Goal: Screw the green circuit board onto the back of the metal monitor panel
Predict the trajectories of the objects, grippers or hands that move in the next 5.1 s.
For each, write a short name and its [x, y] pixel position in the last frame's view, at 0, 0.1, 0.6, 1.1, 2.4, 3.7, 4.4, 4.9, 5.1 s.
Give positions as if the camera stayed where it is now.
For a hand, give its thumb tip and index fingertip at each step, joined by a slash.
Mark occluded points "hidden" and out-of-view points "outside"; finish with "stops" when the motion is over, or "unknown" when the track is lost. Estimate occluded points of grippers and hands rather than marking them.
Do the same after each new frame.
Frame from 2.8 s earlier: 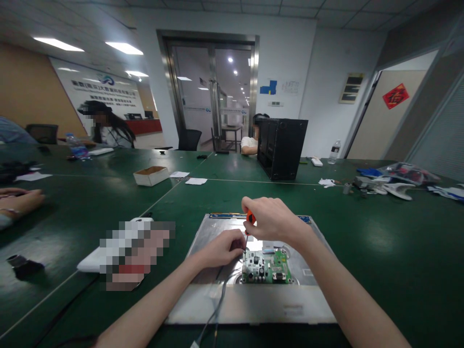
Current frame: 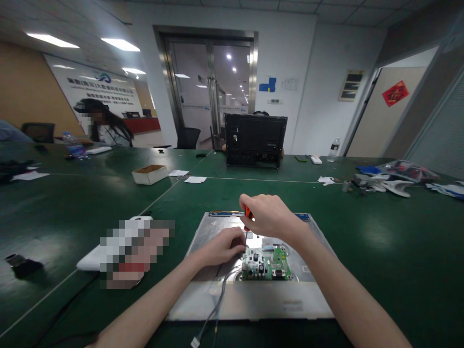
orange-handled screwdriver: [247, 223] [247, 223] [247, 224] [247, 224] [248, 223] [246, 222] [252, 215] [248, 219] [247, 220]
right hand: [245, 216]/[245, 211] [244, 217]/[245, 211] [241, 220]/[244, 212] [245, 217]/[244, 212] [243, 217]/[244, 212] [236, 217]/[245, 208] [245, 208]/[251, 201] [241, 213]/[247, 206] [240, 214]/[246, 207]

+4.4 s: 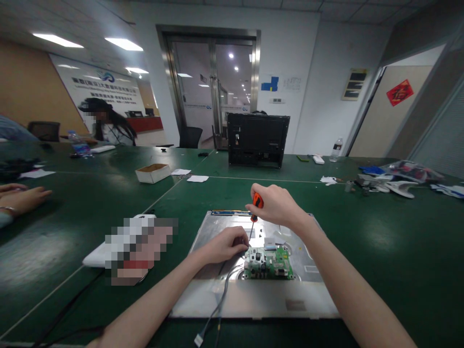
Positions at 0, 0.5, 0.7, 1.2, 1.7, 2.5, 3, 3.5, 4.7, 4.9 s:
orange-handled screwdriver: [254, 214] [251, 218] [250, 219] [251, 219] [249, 220] [248, 221] [248, 222] [250, 219] [285, 215] [288, 217]
left hand: [245, 249]/[247, 249] [244, 249]/[247, 250] [244, 249]/[247, 250] [242, 249]/[246, 249] [243, 249]/[246, 249] [243, 249]/[247, 250] [242, 249]/[246, 250] [243, 249]/[247, 249] [240, 235]/[240, 237] [237, 236]/[238, 239]
right hand: [248, 207]/[253, 200] [244, 212]/[250, 205] [243, 213]/[249, 206] [244, 214]/[249, 205] [242, 217]/[248, 207] [239, 218]/[246, 208] [245, 221]/[246, 213] [248, 215]/[249, 208] [285, 206]/[292, 208] [291, 208]/[297, 211]

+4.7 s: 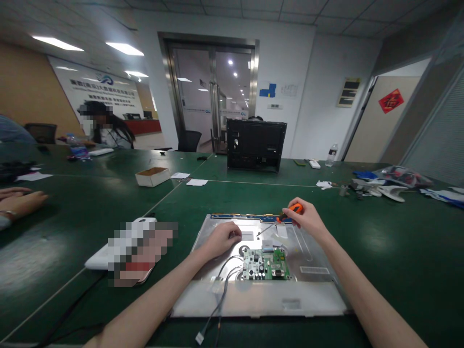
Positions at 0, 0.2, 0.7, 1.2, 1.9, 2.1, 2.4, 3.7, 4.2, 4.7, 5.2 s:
orange-handled screwdriver: [282, 218] [285, 220] [282, 222] [281, 224] [267, 219] [268, 221] [267, 222] [253, 243] stops
left hand: [239, 238]/[239, 240] [236, 239]/[237, 242] [239, 273]/[245, 278] [240, 274]/[245, 279] [241, 274]/[248, 280] [241, 273]/[247, 281] [240, 273]/[246, 282] [240, 276]/[247, 281] stops
right hand: [282, 210]/[289, 212] [288, 211]/[293, 215] [284, 215]/[289, 218] [282, 216]/[287, 219] [272, 205]/[277, 212] [273, 207]/[276, 215] [272, 209]/[275, 215] [247, 238]/[250, 221] [243, 244]/[247, 224] [248, 244]/[245, 224] [251, 242]/[244, 223]

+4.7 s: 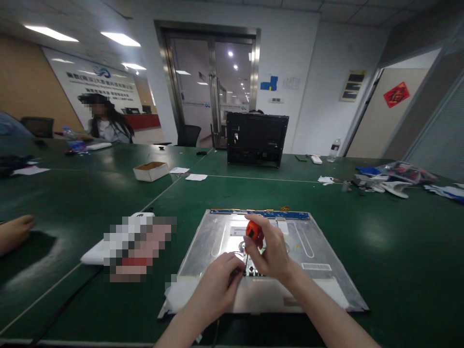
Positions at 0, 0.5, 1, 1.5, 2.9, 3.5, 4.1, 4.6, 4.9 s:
right hand: [247, 239]/[244, 219] [250, 237]/[243, 218] [253, 237]/[244, 219] [247, 241]/[244, 221] [250, 241]/[242, 221] [250, 241]/[242, 220] [248, 233]/[242, 221] [236, 246]/[238, 236] [237, 240]/[243, 233]

